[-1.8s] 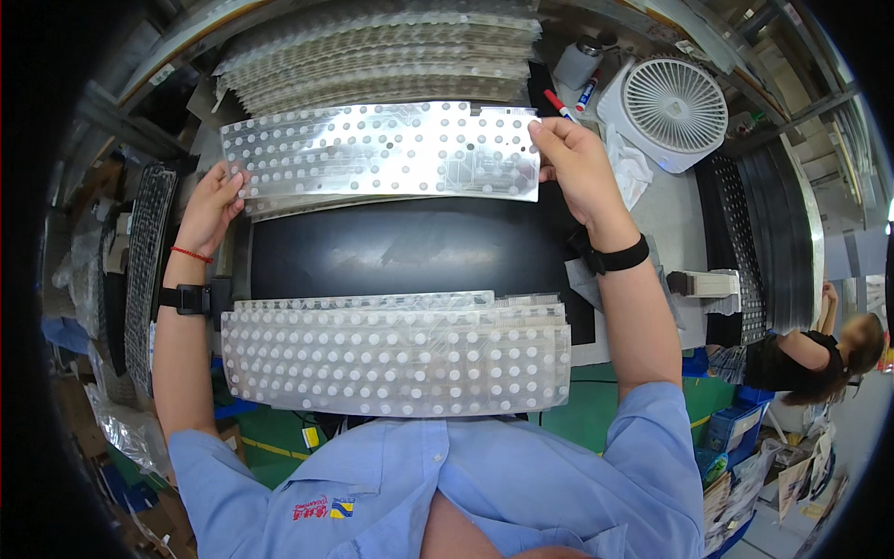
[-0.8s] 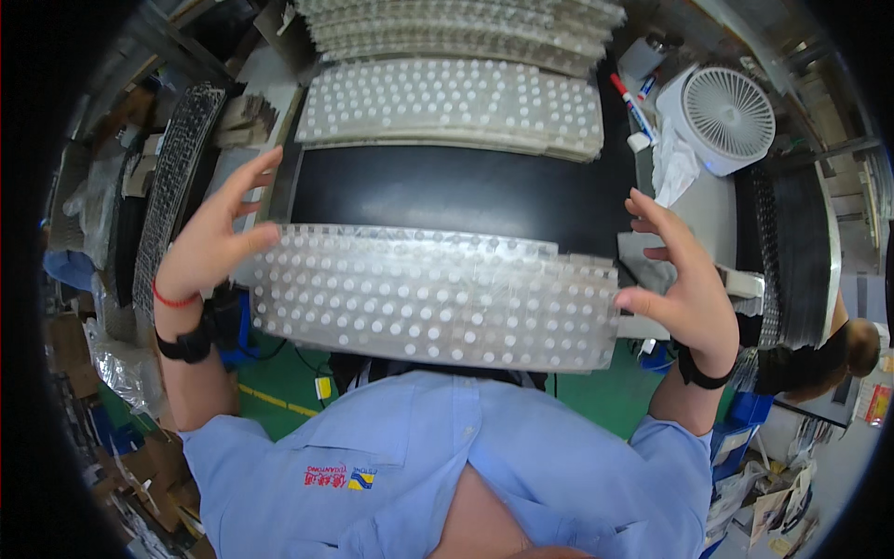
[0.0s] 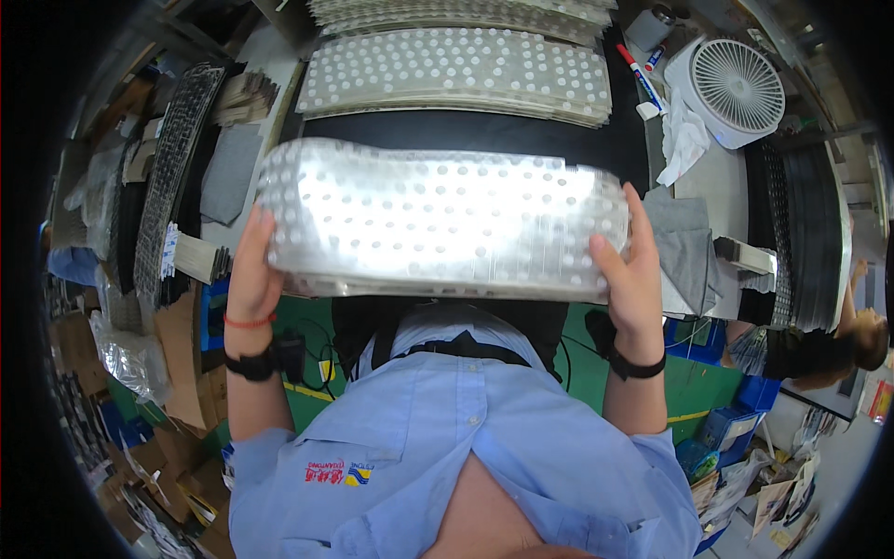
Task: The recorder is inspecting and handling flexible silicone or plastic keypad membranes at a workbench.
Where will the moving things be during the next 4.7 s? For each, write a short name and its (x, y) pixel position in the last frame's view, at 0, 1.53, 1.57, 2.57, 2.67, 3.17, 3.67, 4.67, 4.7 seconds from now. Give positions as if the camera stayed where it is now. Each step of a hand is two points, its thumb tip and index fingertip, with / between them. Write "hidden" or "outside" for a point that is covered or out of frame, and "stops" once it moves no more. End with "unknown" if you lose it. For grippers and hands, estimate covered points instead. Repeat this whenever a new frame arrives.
stack of dotted keypad membranes: (440, 226) (445, 172) (448, 173) (462, 166) (462, 166) (442, 161) (434, 148) stops
clear dotted keypad membrane: (440, 219) (445, 168) (447, 169) (477, 173) (470, 149) (451, 143) (434, 143) (440, 262) (438, 263)
left hand: (267, 216)/(280, 189) (324, 220)/(270, 161) (337, 220)/(294, 159) (353, 176)/(365, 162) (337, 153)/(345, 141) (376, 218)/(394, 154) (370, 193)/(384, 147) (327, 279)/(328, 251) (304, 261)/(303, 233)
right hand: (590, 238)/(621, 192) (550, 249)/(624, 193) (549, 251)/(623, 195) (593, 237)/(638, 206) (587, 250)/(628, 219) (514, 286)/(534, 221) (511, 268)/(533, 210) (591, 261)/(582, 242) (596, 259)/(588, 241)

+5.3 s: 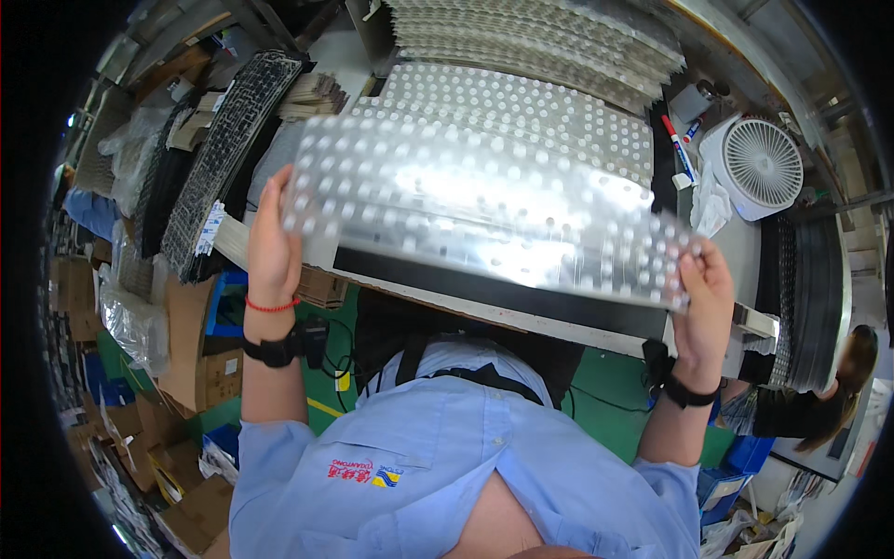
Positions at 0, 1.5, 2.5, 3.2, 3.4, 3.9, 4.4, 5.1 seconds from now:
stack of dotted keypad membranes: (489, 148) (478, 250) (483, 234) (515, 185) (451, 201) (200, 157) (202, 176) (204, 144)
clear dotted keypad membrane: (482, 212) (479, 245) (482, 234) (510, 188) (437, 214) (191, 156) (195, 174) (202, 206)
left hand: (268, 181)/(297, 166) (312, 258)/(334, 248) (346, 284)/(316, 230) (394, 224)/(371, 162) (307, 238)/(290, 173) (130, 254)/(145, 236) (137, 259)/(127, 260) (119, 309)/(115, 297)
right hand: (685, 257)/(683, 244) (620, 266)/(620, 241) (619, 304)/(662, 240) (628, 305)/(660, 266) (687, 270)/(700, 214) (224, 38)/(245, 34) (252, 56)/(278, 18) (389, 22)/outside

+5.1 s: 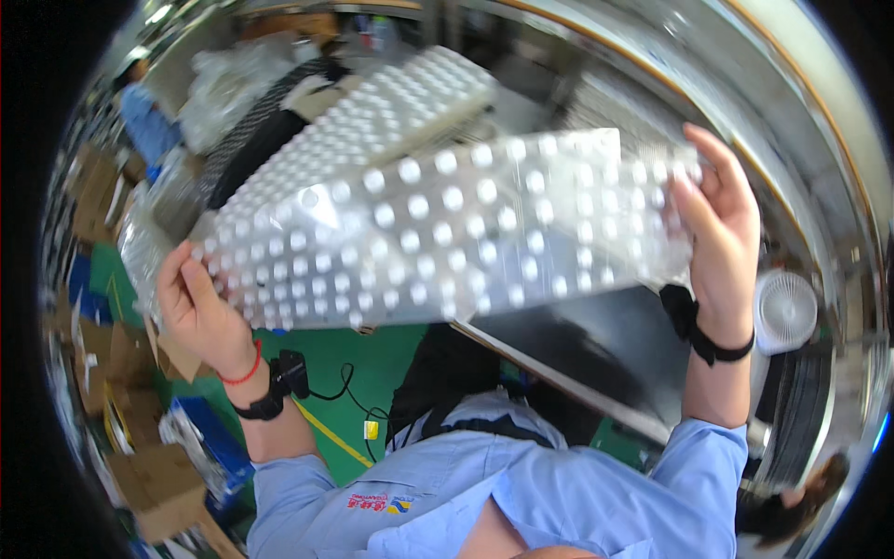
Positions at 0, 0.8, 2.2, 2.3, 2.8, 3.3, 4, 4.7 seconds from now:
clear dotted keypad membrane: (447, 235) (604, 372) (598, 358) (604, 359) (614, 358) (609, 354) (604, 355) (598, 361)
small white eraser: (730, 320) (730, 320) (690, 405) (696, 407) (692, 407) (642, 409) (675, 429) (669, 391)
left hand: (188, 262)/(185, 243) (626, 379)/(644, 358) (610, 422)/(625, 411) (613, 413)/(622, 407) (617, 378)/(625, 359) (619, 387)/(633, 362) (615, 387)/(632, 386) (614, 397)/(623, 398)
right hand: (677, 185)/(685, 133) (663, 408)/(677, 385) (696, 410)/(687, 398) (701, 411)/(693, 398) (695, 413)/(689, 400) (639, 418)/(647, 406) (679, 432)/(669, 419) (664, 402)/(672, 386)

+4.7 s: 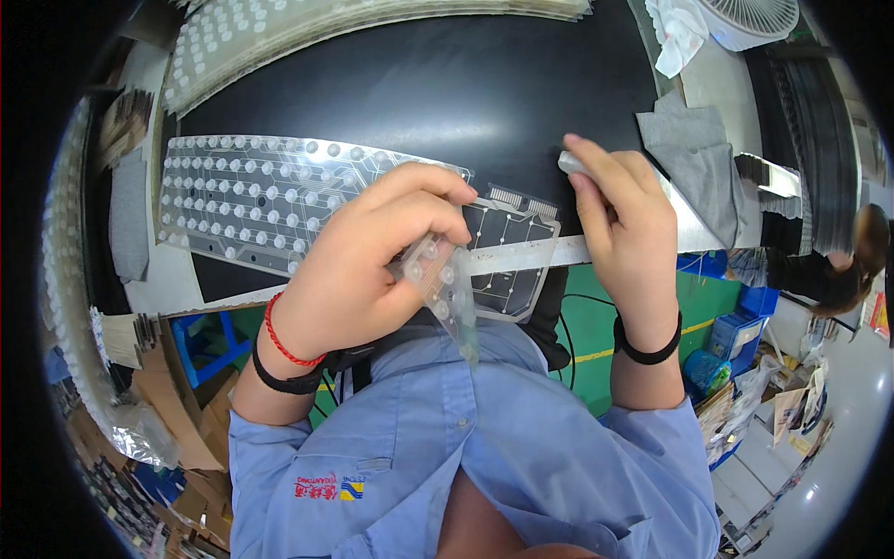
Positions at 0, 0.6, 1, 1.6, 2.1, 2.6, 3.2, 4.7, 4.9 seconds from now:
clear dotted keypad membrane: (349, 217) (348, 214) (351, 219) (359, 224) (361, 229) (371, 230) (385, 235) (379, 237) (378, 235)
small white eraser: (571, 164) (531, 217) (545, 234) (493, 225) (575, 235) (492, 226) (540, 215) (526, 234) (594, 248)
left hand: (440, 247)/(456, 242) (438, 265)/(440, 253) (442, 263)/(444, 251) (435, 268)/(443, 247) (437, 264)/(442, 246) (435, 264)/(440, 245) (425, 261)/(437, 242) stops
right hand: (577, 186)/(575, 149) (549, 244)/(541, 219) (549, 251)/(544, 225) (512, 244)/(499, 216) (576, 246)/(570, 223) (525, 242)/(516, 216) (555, 236)/(550, 216) (545, 255)/(539, 232) (600, 263)/(596, 239)

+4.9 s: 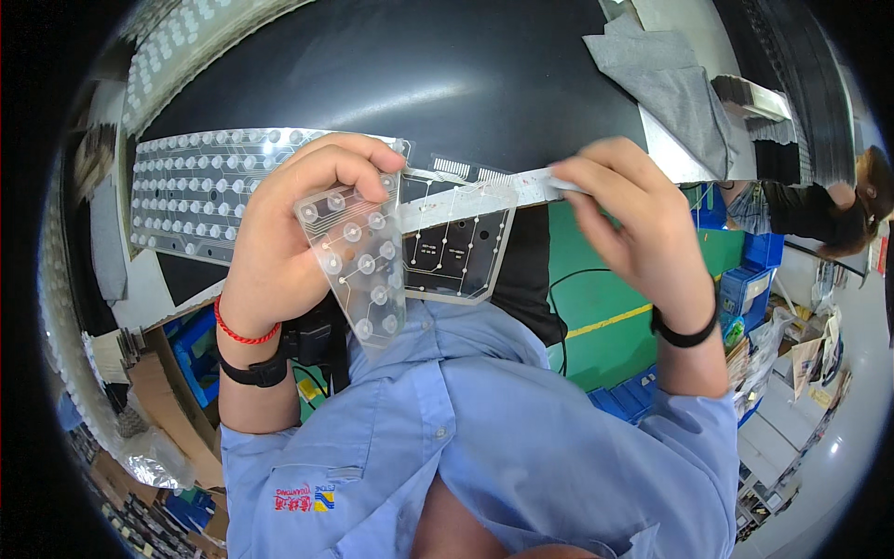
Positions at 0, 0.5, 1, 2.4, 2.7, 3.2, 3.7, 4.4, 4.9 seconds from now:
clear dotted keypad membrane: (314, 200) (297, 196) (303, 193) (290, 209) (295, 200) (314, 207) (323, 203) (250, 175) (227, 173)
small white eraser: (563, 183) (430, 165) (557, 35) (567, 22) stops
white wiping cloth: outside outside outside (426, 146) (490, 99) (526, 69) (529, 65) (523, 89) (329, 40)
left hand: (363, 224)/(372, 199) (373, 222)/(374, 206) (372, 226)/(370, 207) (338, 213)/(339, 195) (348, 202)/(346, 186) (350, 194)/(342, 181) (354, 187)/(337, 158) (232, 170)/(256, 125) (246, 159)/(280, 111)
right hand: (573, 201)/(561, 171) (458, 180)/(436, 153) (561, 37)/(556, 12) (480, 186)/(444, 151) (555, 149)/(536, 129) (578, 159)/(550, 115) (592, 130)/(558, 100) (533, 162)/(519, 137) (365, 150)/(315, 91)

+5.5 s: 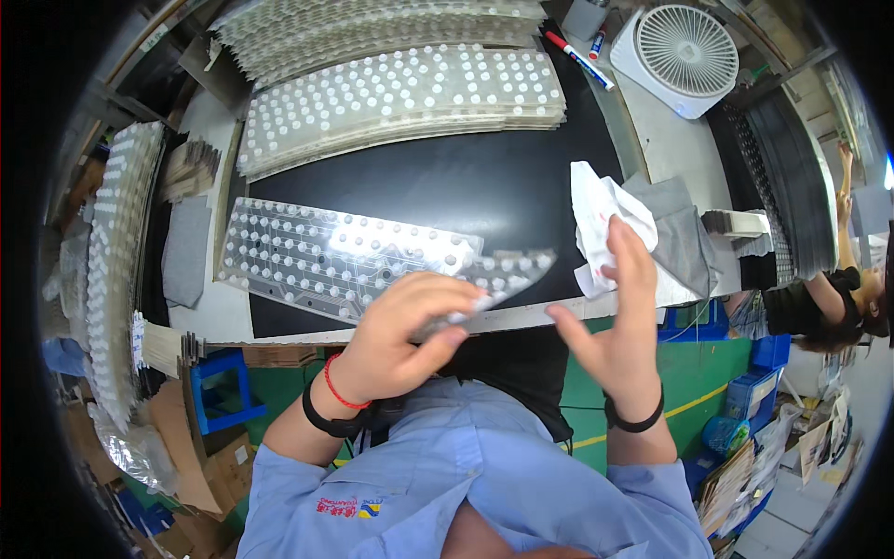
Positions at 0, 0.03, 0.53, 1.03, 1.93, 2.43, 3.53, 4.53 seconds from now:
clear dotted keypad membrane: (380, 268) (378, 264) (450, 233) (395, 46) (387, 89) stops
clear dotted keypad membrane: hidden hidden (95, 266) (95, 266) (95, 266) (95, 266) (308, 269) (387, 278)
left hand: (446, 328)/(458, 298) (464, 336)/(480, 311) (283, 288)/(277, 240) (216, 97)/(218, 93) (230, 96)/(236, 95) (103, 259)/(77, 240) (307, 317)/(319, 292) (444, 268)/(476, 237)
right hand: (573, 300)/(591, 236) (559, 308)/(578, 242) (656, 206)/(649, 195) (603, 38)/(591, 30) (504, 110)/(537, 39) (495, 172)/(485, 34) (583, 236)/(520, 219) (531, 285)/(545, 236)

